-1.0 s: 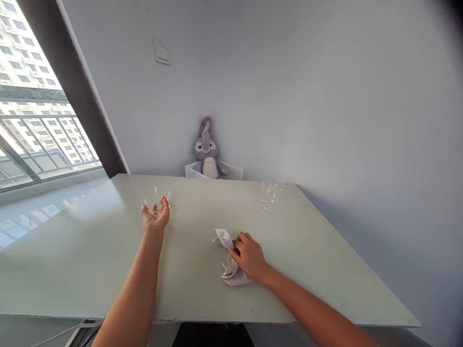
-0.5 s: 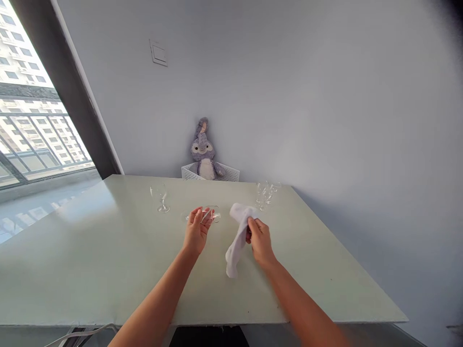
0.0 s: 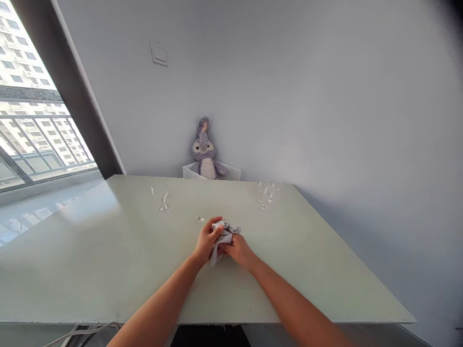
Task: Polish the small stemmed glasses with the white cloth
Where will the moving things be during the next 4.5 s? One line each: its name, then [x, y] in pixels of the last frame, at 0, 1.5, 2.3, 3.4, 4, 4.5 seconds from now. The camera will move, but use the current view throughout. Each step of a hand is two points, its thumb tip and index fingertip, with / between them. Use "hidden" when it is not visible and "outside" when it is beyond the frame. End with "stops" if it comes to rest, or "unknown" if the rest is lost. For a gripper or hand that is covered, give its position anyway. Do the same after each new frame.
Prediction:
white cloth: [222, 241] [224, 238] [255, 221] [218, 226] [219, 225] [228, 242]
small clear stemmed glass: [218, 227] [221, 229] [228, 227] [215, 213] [206, 214] [202, 210]
left hand: [220, 224]/[222, 218] [217, 225]/[223, 219] [220, 233]/[220, 235] [214, 224]/[214, 223] [211, 220]/[214, 224] [211, 222]/[211, 215]
right hand: [219, 243]/[218, 246] [221, 241]/[219, 244] [259, 228]/[253, 225] [217, 226]/[211, 221] [219, 234]/[213, 232] [224, 227]/[225, 229]

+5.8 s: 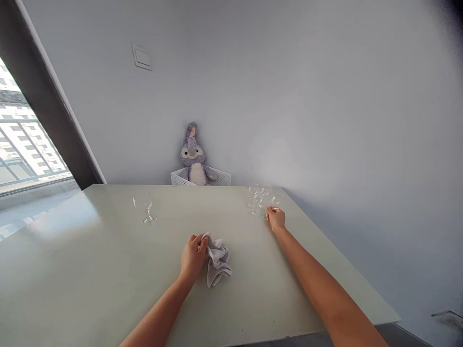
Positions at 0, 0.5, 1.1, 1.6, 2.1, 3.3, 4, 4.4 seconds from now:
white cloth: [217, 261] [217, 263] [224, 267] [230, 275] [227, 249] [218, 256] [219, 241] [229, 238]
small clear stemmed glass: [145, 209] [145, 209] [145, 209] [145, 207] [204, 222] [211, 231] [212, 233] [222, 226]
left hand: [208, 237]/[211, 238] [205, 235]/[206, 242] [148, 218]/[154, 217] [136, 205]/[145, 205] [200, 221]/[198, 214] [214, 234]/[215, 217] [214, 228]/[219, 225] [213, 233]/[210, 224]
right hand: [267, 207]/[269, 209] [268, 214]/[270, 212] [227, 244]/[226, 242] [227, 242]/[227, 247] [236, 231]/[236, 231] [222, 236]/[217, 238] [214, 252]/[214, 244] [227, 234]/[226, 237]

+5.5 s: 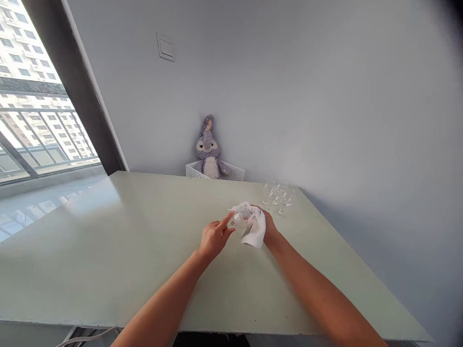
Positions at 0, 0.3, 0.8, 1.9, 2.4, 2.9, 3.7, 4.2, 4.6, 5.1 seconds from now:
white cloth: [251, 224] [228, 240] [236, 236] [223, 282] [225, 288] [225, 288] [225, 287] [244, 277] [238, 288] [239, 219]
small clear stemmed glass: [239, 221] [234, 213] [224, 221] [212, 210] [243, 224] [283, 209] stops
left hand: [231, 228]/[232, 214] [229, 226]/[225, 209] [228, 221]/[226, 214] [221, 216]/[212, 204] [243, 236]/[239, 214] [223, 218]/[226, 215] [222, 241]/[225, 232] [218, 269]/[223, 249] [201, 275]/[203, 273] [189, 289]/[183, 305]
right hand: [248, 207]/[248, 214] [234, 219]/[224, 219] [229, 227]/[227, 224] [233, 260]/[240, 264] [237, 231]/[233, 232] [277, 217]/[276, 218] [232, 253]/[224, 246] [267, 235]/[263, 234] [240, 290]/[240, 267] [228, 224]/[235, 212]

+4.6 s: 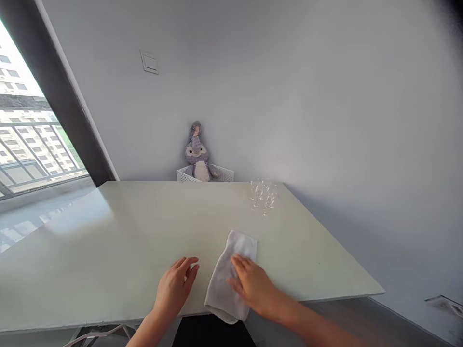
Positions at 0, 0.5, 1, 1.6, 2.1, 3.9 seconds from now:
white cloth: [231, 276] [230, 215] [172, 221] [234, 262] [238, 263] [238, 263]
small clear stemmed glass: [266, 202] [266, 202] [266, 202] [266, 202] [267, 202] [186, 208]
left hand: [196, 266]/[198, 265] [187, 281]/[182, 296] [184, 282]/[182, 299] [203, 274]/[209, 267] [227, 250]/[226, 249] [190, 217]/[189, 214]
right hand: [232, 274]/[232, 256] [220, 221]/[226, 210] [160, 233]/[162, 220] [235, 272]/[230, 272] [265, 212]/[267, 208] unknown

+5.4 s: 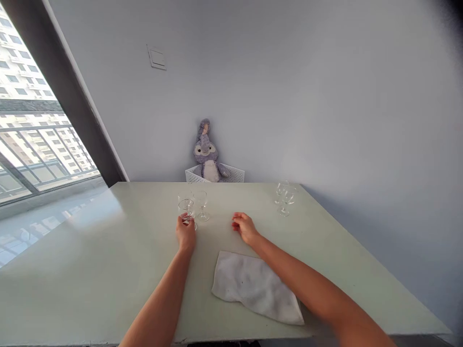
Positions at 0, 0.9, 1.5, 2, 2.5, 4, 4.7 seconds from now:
white cloth: [255, 286] [255, 286] [255, 286] [255, 286] [255, 286] [236, 216] [318, 219]
small clear stemmed glass: [287, 200] [234, 217] [200, 213] stops
small clear stemmed glass: [281, 193] [281, 193] [281, 193] [281, 192] [225, 219] [194, 223] [194, 223]
left hand: [191, 219]/[188, 215] [189, 224]/[184, 217] [188, 224]/[186, 217] [187, 226]/[182, 217] [174, 224]/[166, 218] [171, 224]/[163, 220] [172, 224]/[159, 222]
right hand: [234, 219]/[235, 215] [231, 221]/[232, 218] [199, 221]/[199, 217] [275, 196]/[279, 192] [219, 225]/[219, 222] [233, 221]/[228, 211] [315, 218]/[314, 214]

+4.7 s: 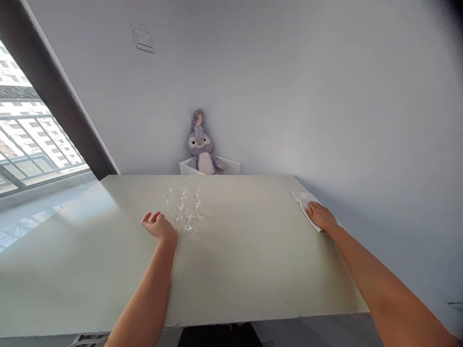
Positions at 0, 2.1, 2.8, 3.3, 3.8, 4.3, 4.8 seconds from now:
white cloth: [309, 209] hidden [252, 243] [247, 248] [239, 251] stops
small clear stemmed glass: [187, 215] [227, 218] [226, 220] [229, 226] stops
left hand: [164, 217]/[151, 215] [233, 221]/[226, 212] [236, 229]/[231, 213] [233, 223]/[235, 214] [230, 220]/[233, 217] [230, 222]/[235, 223] [231, 224]/[235, 218]

